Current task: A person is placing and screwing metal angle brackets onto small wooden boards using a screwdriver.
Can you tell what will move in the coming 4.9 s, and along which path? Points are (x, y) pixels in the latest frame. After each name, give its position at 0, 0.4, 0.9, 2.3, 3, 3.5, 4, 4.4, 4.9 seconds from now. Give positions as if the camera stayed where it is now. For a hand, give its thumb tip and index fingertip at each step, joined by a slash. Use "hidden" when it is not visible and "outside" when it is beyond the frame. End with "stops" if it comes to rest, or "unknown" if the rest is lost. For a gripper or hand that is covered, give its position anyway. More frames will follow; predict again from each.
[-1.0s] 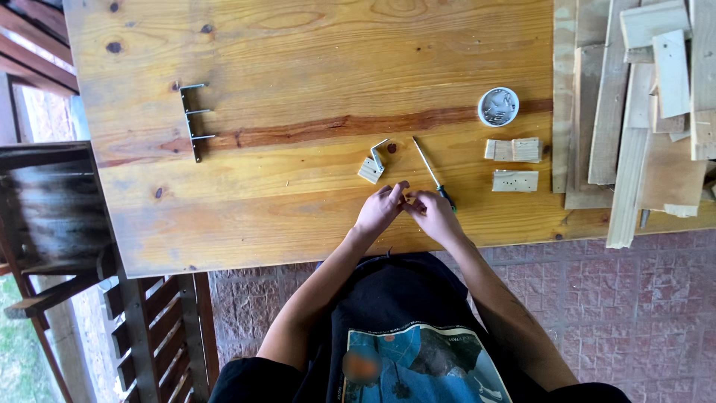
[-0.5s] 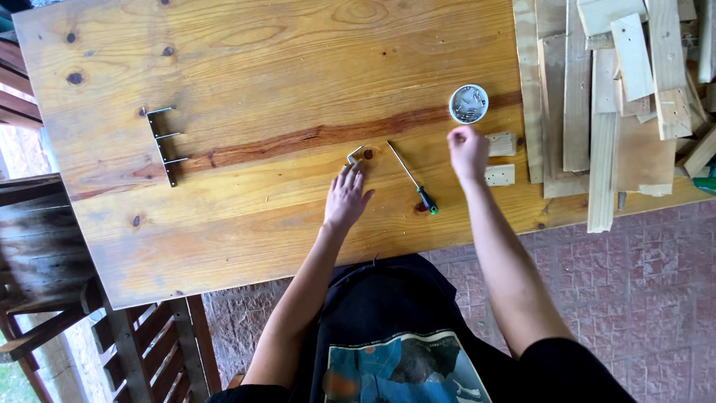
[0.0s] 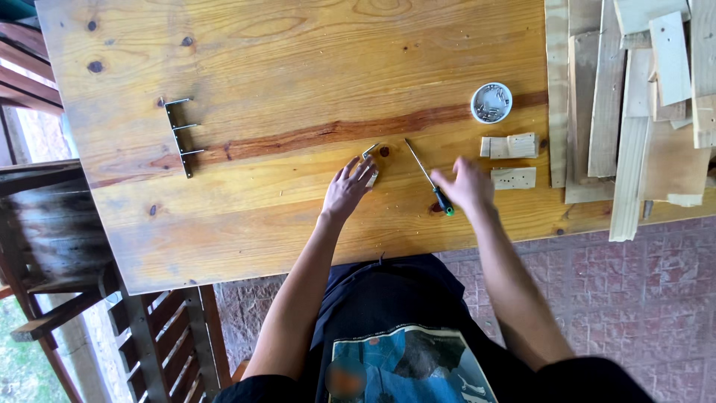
screwdriver with black and green handle: (430, 178) (424, 176) (400, 180) (371, 172) (367, 174) stops
right hand: (437, 167)/(457, 167) (433, 194)/(445, 189) (410, 184)/(422, 188) (365, 166)/(377, 161) (375, 176)/(372, 167) (358, 177)/(351, 154) (367, 168)/(375, 159) (361, 175)/(367, 157) (362, 173)/(363, 157)

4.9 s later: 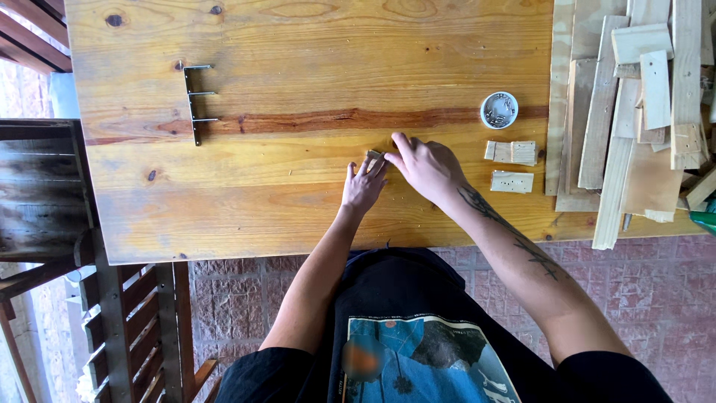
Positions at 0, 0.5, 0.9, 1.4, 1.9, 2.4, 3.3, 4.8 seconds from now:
screwdriver with black and green handle: (394, 157) (391, 161) (412, 163) (434, 169) stops
metal angle bracket: (377, 153) (376, 154) (377, 154) (379, 157) (378, 160) (377, 162) (374, 155) (190, 143)
left hand: (386, 180)/(389, 162) (386, 180)/(388, 164) (385, 180)/(388, 162) (380, 186)/(387, 164) (377, 191)/(386, 173) (377, 193)/(383, 178) (363, 156)/(362, 155) (203, 165)/(198, 166)
right hand: (393, 155)/(395, 140) (390, 167)/(388, 150) (425, 173)/(422, 164) (441, 185)/(450, 184) (384, 177)/(390, 173) (401, 167)/(402, 168) (378, 170)/(382, 162) (220, 143)/(221, 146)

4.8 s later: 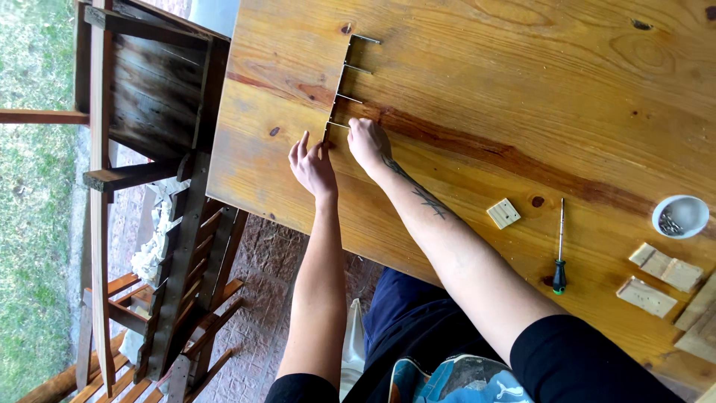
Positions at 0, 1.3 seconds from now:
small square wooden block: (503, 213) (633, 299)
metal angle bracket: (332, 127) (351, 144)
left hand: (326, 142)/(320, 141) (523, 265)/(524, 243)
right hand: (355, 131)/(354, 134) (609, 300)/(631, 283)

